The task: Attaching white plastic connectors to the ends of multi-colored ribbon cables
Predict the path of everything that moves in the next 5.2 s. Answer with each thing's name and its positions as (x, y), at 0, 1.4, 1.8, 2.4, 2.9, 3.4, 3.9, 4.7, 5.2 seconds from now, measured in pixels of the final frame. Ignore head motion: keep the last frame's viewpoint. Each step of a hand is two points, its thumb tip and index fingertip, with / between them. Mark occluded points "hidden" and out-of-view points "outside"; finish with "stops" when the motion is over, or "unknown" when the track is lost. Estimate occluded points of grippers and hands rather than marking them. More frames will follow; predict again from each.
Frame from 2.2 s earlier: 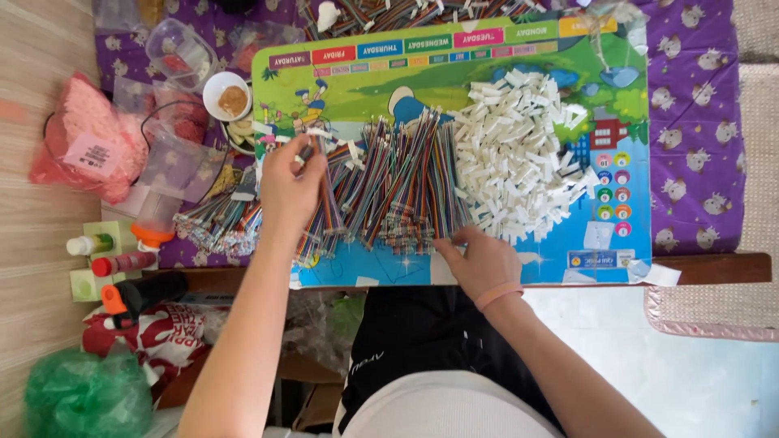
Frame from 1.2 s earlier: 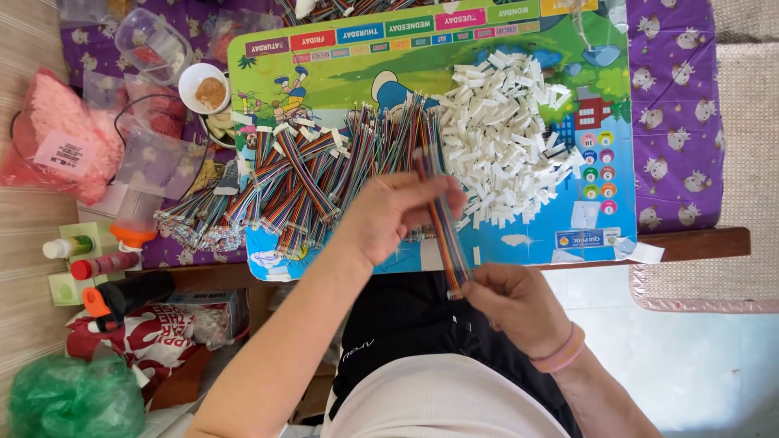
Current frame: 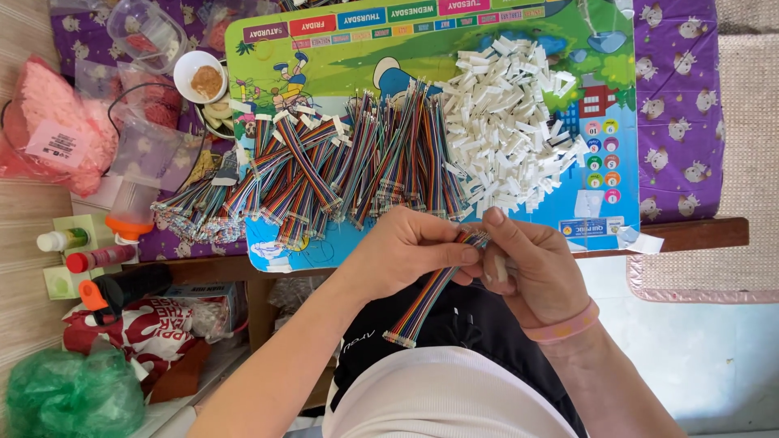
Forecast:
multi-colored ribbon cable: (435, 286) (416, 286) (414, 284) (412, 283) (410, 284) (409, 280) (407, 279) (275, 168) (275, 168)
white plastic connector: hidden (475, 256) (476, 260) (477, 273) (479, 271) (474, 262) (463, 270) hidden hidden
left hand: (474, 257)/(480, 255) (461, 271)/(470, 273) (465, 273)/(470, 277) (461, 283)/(455, 290) (462, 279)/(461, 286) (462, 276)/(460, 289) (449, 277)/(450, 293) (427, 200)/(406, 195) (448, 220)/(434, 221)
right hand: (490, 214)/(475, 250) (474, 254)/(458, 237) (474, 265)/(461, 237) (484, 278)/(471, 256) (484, 279)/(473, 262) (474, 269)/(470, 260) (465, 275)/(462, 268) (479, 230)/(469, 235) (447, 208)/(439, 227)

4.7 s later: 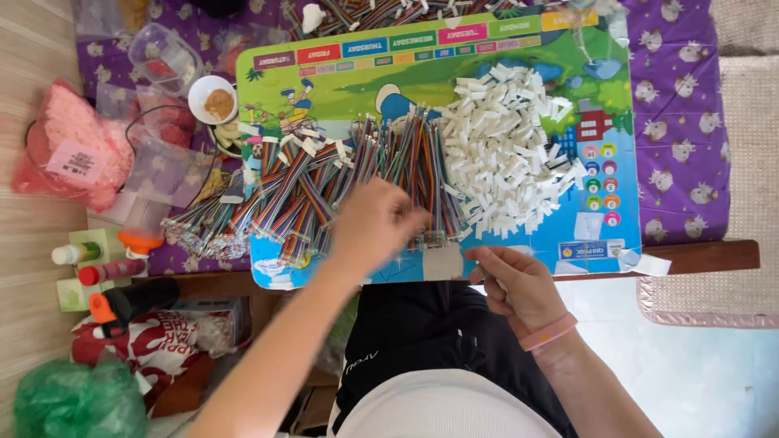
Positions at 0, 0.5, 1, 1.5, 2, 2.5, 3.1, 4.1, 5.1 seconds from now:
multi-colored ribbon cable: hidden (440, 185) (450, 211) (442, 240) (439, 312) (440, 311) (437, 313) (431, 314) (416, 305)
left hand: (428, 219)/(407, 215) (448, 239)/(434, 240) (477, 244)/(481, 249) (427, 177)/(445, 172) (483, 280)/(487, 278) (479, 281)/(478, 283) (483, 281)/(481, 282) (473, 278)/(478, 279) (461, 278)/(464, 280)
right hand: (479, 250)/(469, 254) (447, 228)/(440, 247) (465, 278)/(463, 289) (462, 307)/(452, 325) (485, 242)/(472, 246) (480, 247)/(470, 260) (490, 247)/(482, 269) (488, 244)/(475, 277) (492, 276)/(476, 237)

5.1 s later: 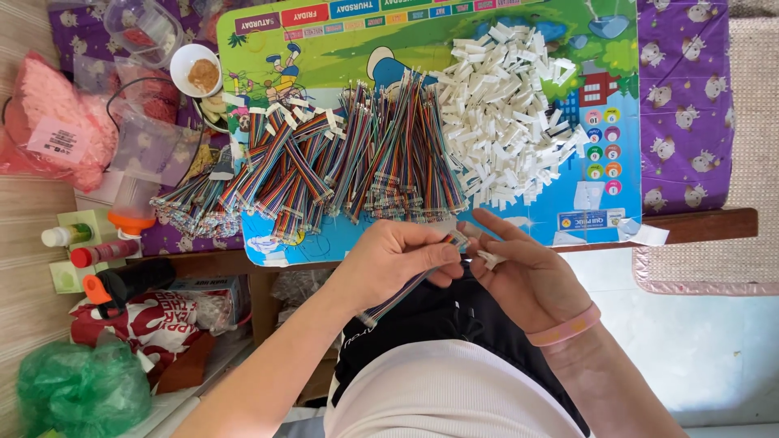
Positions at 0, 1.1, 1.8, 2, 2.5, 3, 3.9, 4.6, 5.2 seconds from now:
multi-colored ribbon cable: (411, 280) (410, 296) (406, 294) (408, 290) (404, 285) (409, 284) (399, 281) (402, 278) (290, 169)
white plastic connector: (473, 248) (475, 267) (475, 275) (479, 277) (475, 273) (479, 269) (464, 272) (460, 255) hidden
left hand: (457, 252)/(461, 254) (468, 285)/(472, 282) (463, 300)/(463, 299) (464, 296)/(463, 299) (459, 289)/(463, 288) (466, 287)/(469, 287) (450, 281)/(454, 296) (456, 264)/(440, 280) (413, 193)/(421, 185)
right hand: (489, 250)/(472, 210) (468, 276)/(461, 262) (484, 278)/(470, 268) (490, 279)/(476, 265) (484, 277)/(473, 268) (487, 269)/(479, 264) (468, 277)/(464, 270) (460, 258)/(458, 255) (484, 204)/(484, 207)

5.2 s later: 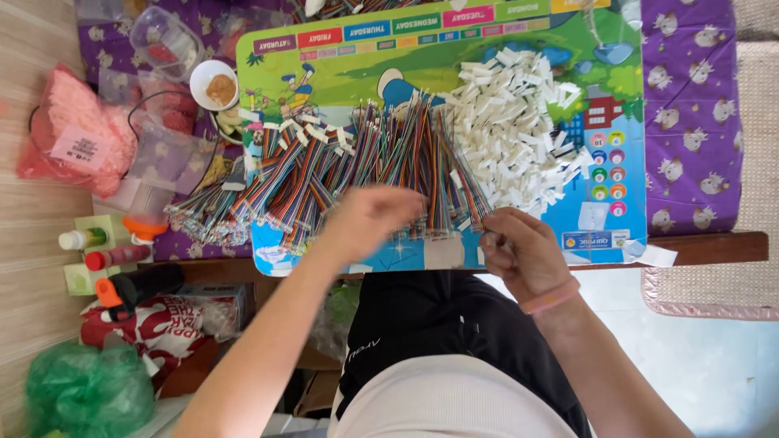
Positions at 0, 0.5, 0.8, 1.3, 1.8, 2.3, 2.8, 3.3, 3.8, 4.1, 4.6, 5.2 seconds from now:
multi-colored ribbon cable: (464, 183) (453, 207) (445, 229) (454, 293) (448, 295) (443, 302) (439, 301) (434, 292) (414, 290) (416, 309) (404, 308) (399, 304)
white plastic connector: hidden hidden hidden hidden hidden hidden hidden hidden (490, 252) (472, 275) (472, 290) (473, 293)
left hand: (419, 209)/(427, 202) (484, 224)/(481, 231) (459, 191)/(471, 189) (494, 279)/(494, 275) (482, 279)/(482, 275) (481, 285)/(482, 282) (479, 286)/(475, 283) (485, 257)/(488, 260) (463, 270)/(468, 269) (466, 299)/(472, 300) (460, 306)/(462, 307) (455, 312)/(457, 312)
right hand: (488, 223)/(488, 225) (465, 276)/(465, 292) (461, 306)/(448, 316) (508, 224)/(491, 263) (509, 224)/(500, 282) (498, 228)/(473, 258) (506, 238)/(479, 253) (489, 217)/(474, 245) (493, 258)/(482, 215) (477, 280)/(467, 264) (481, 293)/(470, 283) (486, 296)/(469, 279)

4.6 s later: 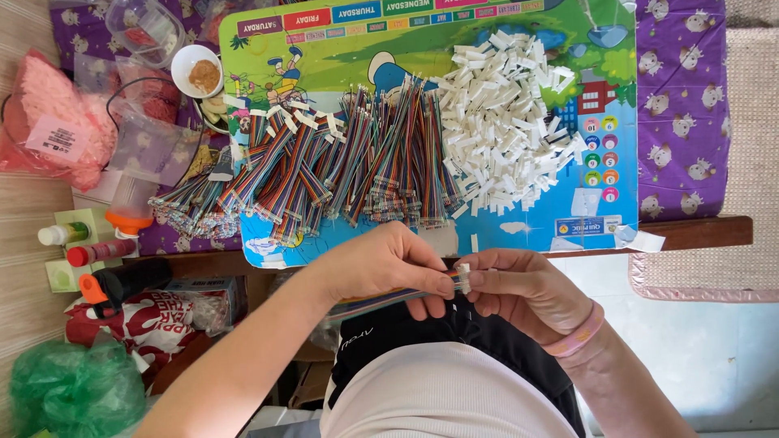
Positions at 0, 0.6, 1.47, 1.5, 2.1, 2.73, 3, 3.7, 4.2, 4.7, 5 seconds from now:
multi-colored ribbon cable: (396, 296) (391, 293) (384, 290) (385, 290) (387, 290) (385, 292) (391, 279) (303, 211) (280, 190) stops
multi-colored ribbon cable: hidden hidden hidden hidden hidden hidden hidden hidden (434, 164) (449, 185) (455, 196)
white plastic connector: (464, 276) (465, 280) (460, 279) (459, 279) (462, 277) (452, 281) (457, 270) (321, 166) (287, 140) stops
left hand: (452, 292)/(454, 293) (447, 298)/(449, 298) (441, 291)/(445, 291) (441, 291)/(445, 291) (444, 290)/(449, 297) (441, 291)/(435, 307) (443, 277)/(437, 299) (323, 175)/(322, 188) (424, 213)/(423, 210) (462, 236)/(464, 238) (475, 232)/(480, 227)
right hand: (473, 279)/(462, 270) (478, 282)/(461, 265) (461, 282)/(457, 271) (460, 283)/(456, 271) (466, 282)/(460, 277) (457, 287)/(454, 280) (457, 276)/(457, 268) (449, 233)/(452, 239) (433, 218)/(446, 218) (449, 250)/(445, 253) (459, 263)/(456, 272)

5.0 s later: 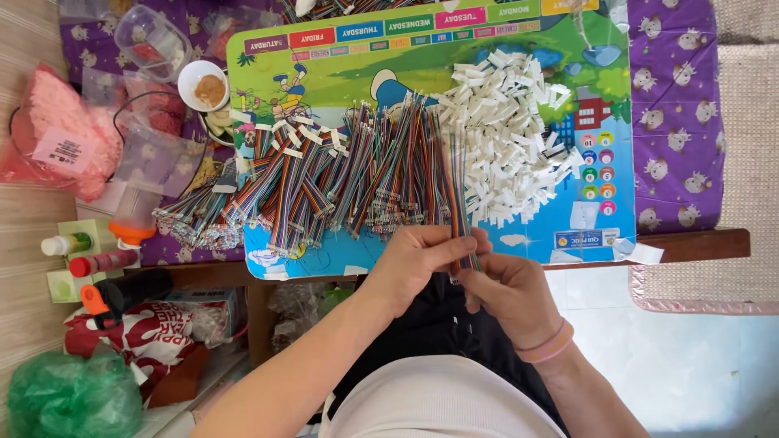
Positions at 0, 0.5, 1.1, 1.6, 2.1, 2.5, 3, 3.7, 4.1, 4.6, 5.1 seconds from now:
multi-colored ribbon cable: (458, 207) (428, 284) (426, 284) (418, 292) (407, 292) (406, 290) (407, 291) (404, 294) stops
white plastic connector: hidden hidden (496, 254) (477, 264) (480, 272) (480, 274) (482, 277) (479, 282) (483, 284) (481, 288) (477, 283)
left hand: (477, 243)/(482, 237) (474, 238)/(475, 243) (468, 252)/(467, 256) (470, 279)/(476, 277) (468, 289)/(470, 288) (469, 288)/(468, 291) (469, 291)/(468, 289) (466, 295)/(469, 296) (465, 294)/(471, 296) (464, 297)/(467, 298) (461, 296)/(465, 298)
right hand: (461, 273)/(458, 282) (494, 237)/(470, 245) (497, 234)/(468, 209) (482, 275)/(472, 254) (495, 273)/(480, 261) (493, 274)/(479, 265) (489, 275)/(477, 274) (490, 285)/(477, 273) (490, 290)/(479, 276) (488, 292)/(479, 276) (482, 285)/(470, 280)

